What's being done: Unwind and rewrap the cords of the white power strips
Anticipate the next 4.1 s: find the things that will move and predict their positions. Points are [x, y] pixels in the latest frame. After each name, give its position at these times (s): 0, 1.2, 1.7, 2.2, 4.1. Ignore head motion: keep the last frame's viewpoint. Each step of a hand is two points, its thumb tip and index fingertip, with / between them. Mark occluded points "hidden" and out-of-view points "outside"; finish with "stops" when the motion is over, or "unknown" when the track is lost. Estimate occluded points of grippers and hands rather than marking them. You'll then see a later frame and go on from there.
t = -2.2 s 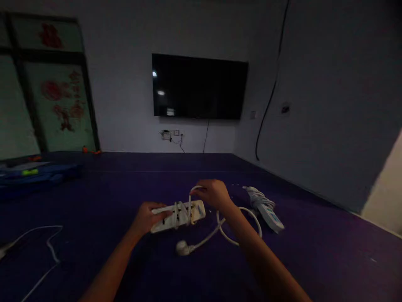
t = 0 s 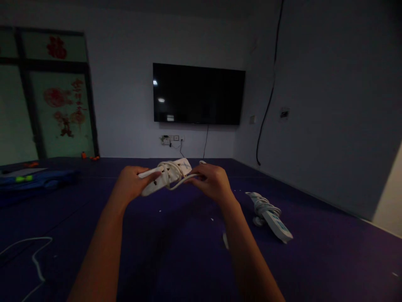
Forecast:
white power strip with thick cream cord: [167, 176] [187, 172] [176, 160] [137, 143] [177, 170]
left hand: [161, 174]/[156, 179] [168, 167]/[172, 174] [158, 158]/[162, 161] [113, 151]/[115, 149] [158, 167]/[159, 168]
right hand: [185, 180]/[188, 178] [188, 179]/[189, 181] [179, 187]/[176, 178] [185, 185]/[177, 182] unknown

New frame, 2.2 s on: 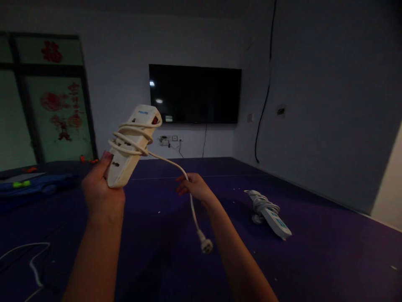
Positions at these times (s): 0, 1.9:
white power strip with thick cream cord: [133, 144] [174, 171]
left hand: [109, 153]/[110, 151] [154, 168]/[156, 169]

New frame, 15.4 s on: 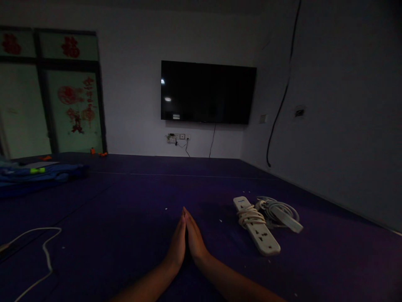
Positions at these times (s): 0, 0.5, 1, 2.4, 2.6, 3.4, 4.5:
white power strip with thick cream cord: [256, 225] [256, 225] [256, 225] [246, 198] [216, 191] [188, 242] [182, 231]
left hand: [194, 219]/[190, 206] [183, 219]/[186, 209] [185, 217]/[183, 211] [189, 219]/[186, 212] [193, 231]/[194, 212] [190, 240]/[194, 232] [188, 247]/[171, 214]
right hand: [186, 216]/[182, 209] [186, 217]/[182, 209] [221, 180]/[225, 170] [232, 176]/[243, 161] [215, 168]/[225, 159] unknown

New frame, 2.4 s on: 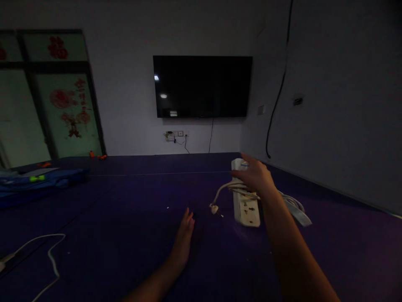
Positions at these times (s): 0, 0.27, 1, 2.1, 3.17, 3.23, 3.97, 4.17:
white power strip with thick cream cord: [245, 194] [215, 190] [190, 241] [183, 230] [168, 229] [169, 229] [182, 241] [184, 246]
left hand: [190, 217]/[188, 210] [194, 229]/[195, 210] [191, 238]/[196, 229] [190, 245]/[172, 213] [169, 225]/[174, 221] [170, 226]/[175, 223] [179, 234]/[190, 239] [182, 239]/[196, 246]
right hand: [231, 172]/[241, 156] [213, 165]/[223, 155] unknown

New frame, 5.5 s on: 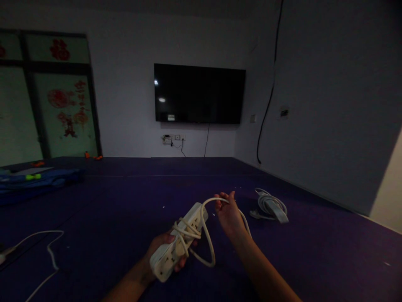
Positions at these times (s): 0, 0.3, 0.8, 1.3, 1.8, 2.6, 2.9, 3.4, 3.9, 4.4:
white power strip with thick cream cord: [180, 241] [165, 224] [162, 222] [158, 220] [165, 224] [174, 237] [176, 248] [157, 218] [172, 238] [176, 240]
left hand: [175, 238]/[194, 240] [161, 220]/[173, 217] [158, 218]/[169, 214] [156, 216]/[165, 211] [162, 218]/[174, 219] [168, 237]/[182, 241] [167, 247]/[184, 249] [152, 216]/[164, 203] [164, 237]/[181, 247] [169, 238]/[187, 242]
right hand: [231, 191]/[220, 197] [224, 193]/[219, 199] [227, 200]/[224, 205] [227, 203]/[217, 216] [177, 244]/[185, 239] [202, 225]/[200, 228] [203, 210]/[206, 219] [206, 221]/[203, 224] [206, 217]/[198, 202] [217, 207]/[214, 201]

